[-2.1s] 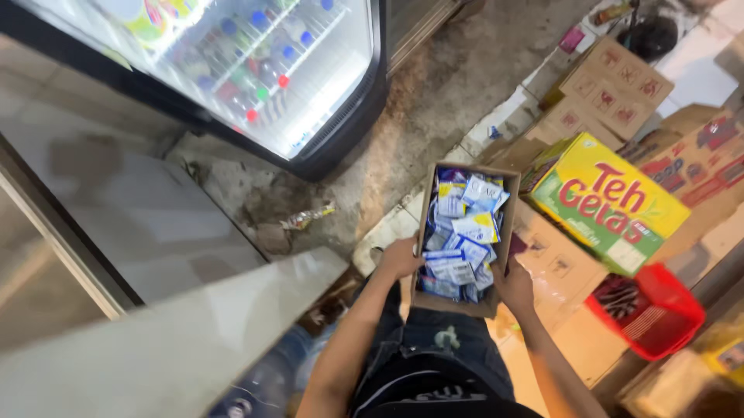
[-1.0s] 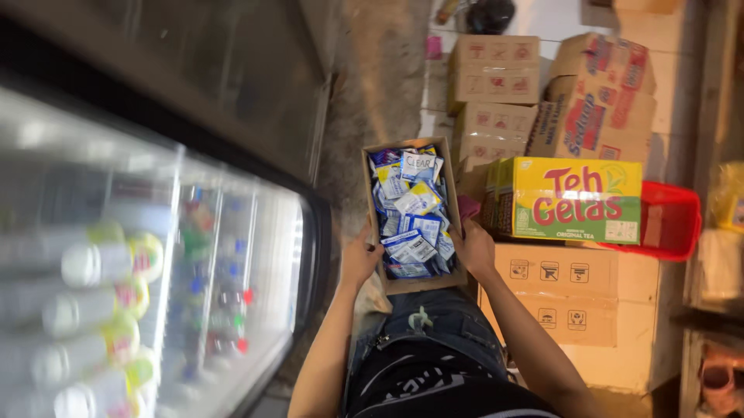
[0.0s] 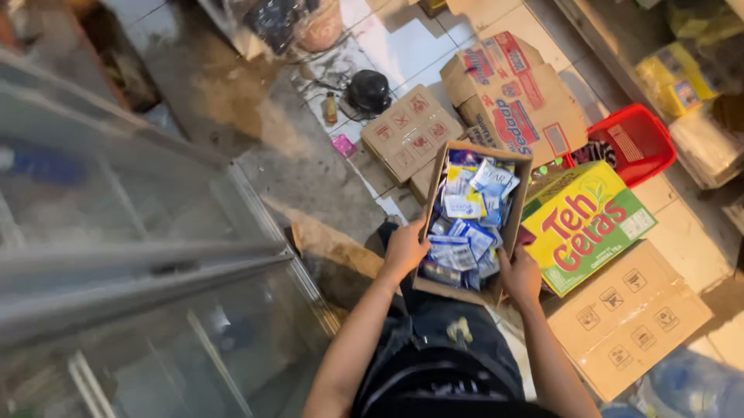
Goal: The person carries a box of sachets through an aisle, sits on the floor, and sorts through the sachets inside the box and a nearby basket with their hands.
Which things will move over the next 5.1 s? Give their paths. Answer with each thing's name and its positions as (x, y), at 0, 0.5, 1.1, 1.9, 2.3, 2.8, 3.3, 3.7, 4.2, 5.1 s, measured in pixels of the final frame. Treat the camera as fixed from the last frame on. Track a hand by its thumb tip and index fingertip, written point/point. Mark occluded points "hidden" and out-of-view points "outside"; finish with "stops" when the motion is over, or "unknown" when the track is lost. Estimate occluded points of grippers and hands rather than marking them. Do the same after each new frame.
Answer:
open cardboard box of sachets: (471, 223) (451, 130) outside outside outside outside outside outside outside outside
purple cloth: (524, 237) (503, 148) (494, 47) outside outside outside outside outside outside (694, 40)
left hand: (427, 231)/(427, 206) (408, 140)/(411, 117) outside outside outside outside outside outside outside outside
right hand: (496, 243)/(510, 250) (477, 158)/(489, 167) (462, 50)/(471, 68) outside outside outside outside outside outside (715, 22)/(693, 19)

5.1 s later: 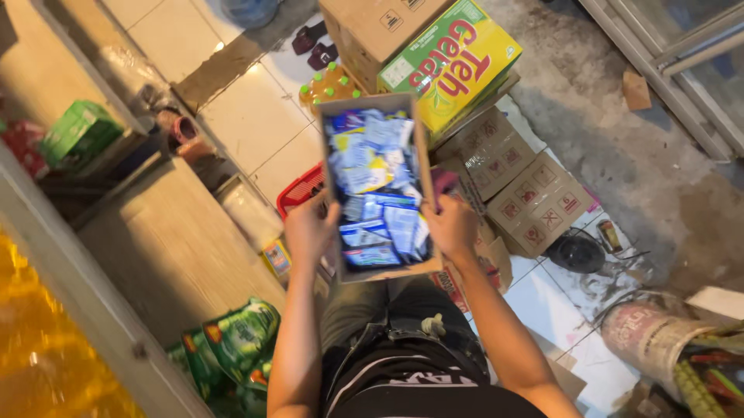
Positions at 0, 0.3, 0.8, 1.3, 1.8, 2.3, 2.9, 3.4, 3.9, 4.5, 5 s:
open cardboard box of sachets: (379, 188) (338, 168) (347, 172) (351, 188) (367, 161) (381, 172) (339, 180) (332, 184) stops
purple cloth: (443, 182) (410, 158) (415, 165) (416, 184) (433, 145) (416, 134) (370, 159) (362, 166) (360, 161) stops
left hand: (335, 205)/(328, 191) (296, 194)/(287, 179) (305, 195)/(301, 184) (313, 205)/(307, 190) (330, 189)/(324, 182) (360, 198)/(354, 200) (336, 237)/(334, 233) (325, 206)/(318, 208) (325, 208)/(320, 208) (332, 216)/(319, 213) (330, 217)/(319, 212)
right hand: (422, 203)/(437, 211) (389, 180)/(411, 193) (392, 184)/(412, 194) (394, 203)/(413, 214) (414, 166)/(435, 177) (414, 156)/(433, 152) (364, 175)/(374, 175) (355, 181)/(363, 179) (355, 179)/(363, 174) (359, 180)/(366, 176) (355, 179)/(360, 174)

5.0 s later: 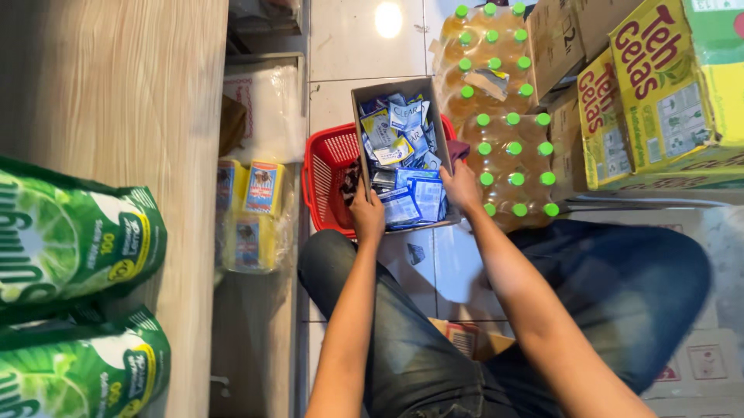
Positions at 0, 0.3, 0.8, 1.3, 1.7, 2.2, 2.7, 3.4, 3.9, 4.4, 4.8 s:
open cardboard box of sachets: (405, 156) (402, 159) (409, 171) (419, 175) (420, 173) (424, 169) (434, 173) stops
purple cloth: (458, 151) (456, 156) (464, 173) (501, 149) (506, 91) stops
left hand: (372, 190)/(362, 172) (372, 198)/(362, 181) (377, 216)/(362, 189) (392, 217)/(380, 188) (391, 207)/(382, 189) (394, 206)/(382, 186) (400, 194)/(397, 195) (405, 203)/(393, 185) (405, 221)/(394, 200) (407, 170)/(402, 151) (402, 130)/(402, 123)
right hand: (440, 168)/(451, 168) (441, 176)/(451, 176) (449, 190)/(460, 193) (512, 144)/(511, 134) (536, 122)/(570, 108) (464, 174)/(464, 156) (474, 175)/(477, 164) (471, 170)/(478, 156) (477, 186)/(481, 173) (473, 174)/(486, 166) (449, 153)/(460, 143)

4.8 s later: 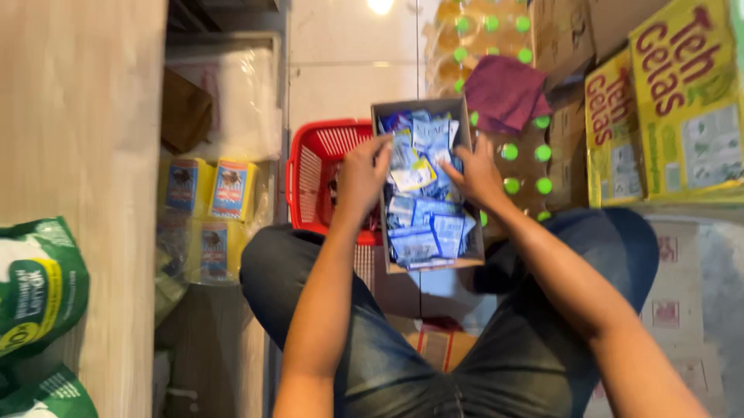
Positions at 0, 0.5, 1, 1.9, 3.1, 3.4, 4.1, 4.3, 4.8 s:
left hand: (390, 143)/(390, 133) (412, 149)/(409, 140) (386, 150)/(382, 140) (400, 142)/(403, 128) (393, 137)/(393, 124) (399, 143)/(397, 131) (459, 203)/(448, 155) (437, 190)/(425, 154) (444, 165)/(436, 145)
right hand: (441, 163)/(453, 152) (441, 183)/(452, 154) (445, 155)/(484, 104) (436, 173)/(434, 150) (417, 251)/(394, 199) (418, 236)/(403, 196) (450, 208)/(454, 164) (467, 149)/(459, 136) (528, 131)/(527, 97)

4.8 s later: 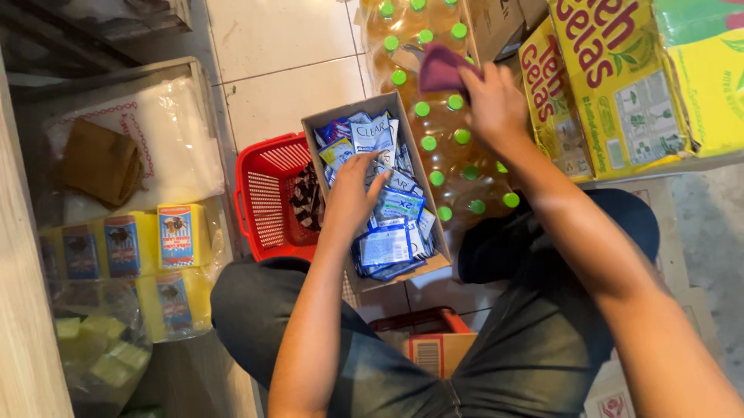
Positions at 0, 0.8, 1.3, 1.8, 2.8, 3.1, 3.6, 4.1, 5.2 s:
purple cloth: (446, 71) (462, 152) (457, 133) (419, 108) (441, 66) stops
handful of blue and white sachets: hidden hidden hidden hidden hidden hidden (373, 193) (469, 127) (463, 142)
left hand: (388, 173)/(376, 152) (355, 196)/(346, 177) (353, 194)/(342, 175) (365, 183)/(354, 159) (345, 197)/(346, 168) (346, 200)/(352, 178) (333, 194)/(327, 151) (364, 172)/(338, 145) (365, 189)/(349, 168)
right hand: (475, 113)/(466, 78) (500, 162)/(502, 155) (491, 147)/(486, 133) (454, 119)/(442, 95) (375, 210)/(364, 157) (368, 216)/(372, 160) (370, 211)/(357, 179) (462, 137)/(470, 119) (444, 164)/(435, 135)

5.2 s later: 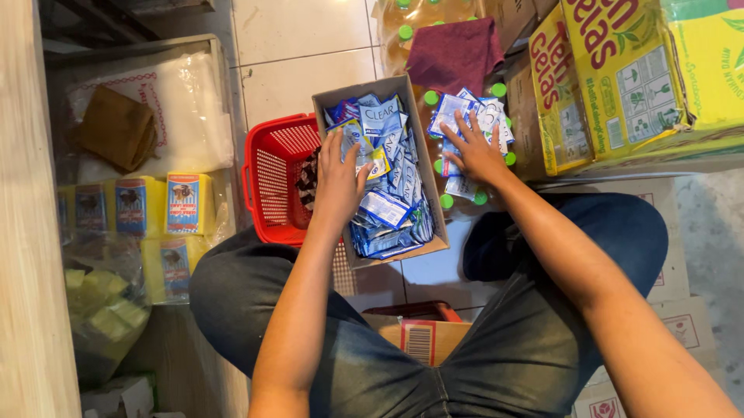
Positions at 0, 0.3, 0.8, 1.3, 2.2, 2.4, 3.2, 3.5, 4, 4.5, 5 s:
left hand: (370, 166)/(356, 145) (369, 168)/(358, 147) (368, 170)/(357, 147) (351, 172)/(349, 145) (343, 173)/(333, 134) (345, 174)/(334, 137) (343, 171)/(337, 140) (335, 176)/(332, 143) (342, 180)/(338, 151) (344, 178)/(338, 151) (347, 149)/(336, 121)
right hand: (450, 154)/(444, 125) (462, 156)/(445, 120) (452, 142)/(440, 108) (398, 157)/(387, 116) (379, 178)/(366, 164) (382, 170)/(378, 162) (387, 233)/(367, 209) (375, 227)/(354, 197) (378, 202)/(355, 168) (376, 224)/(363, 192) (382, 198)/(379, 184)

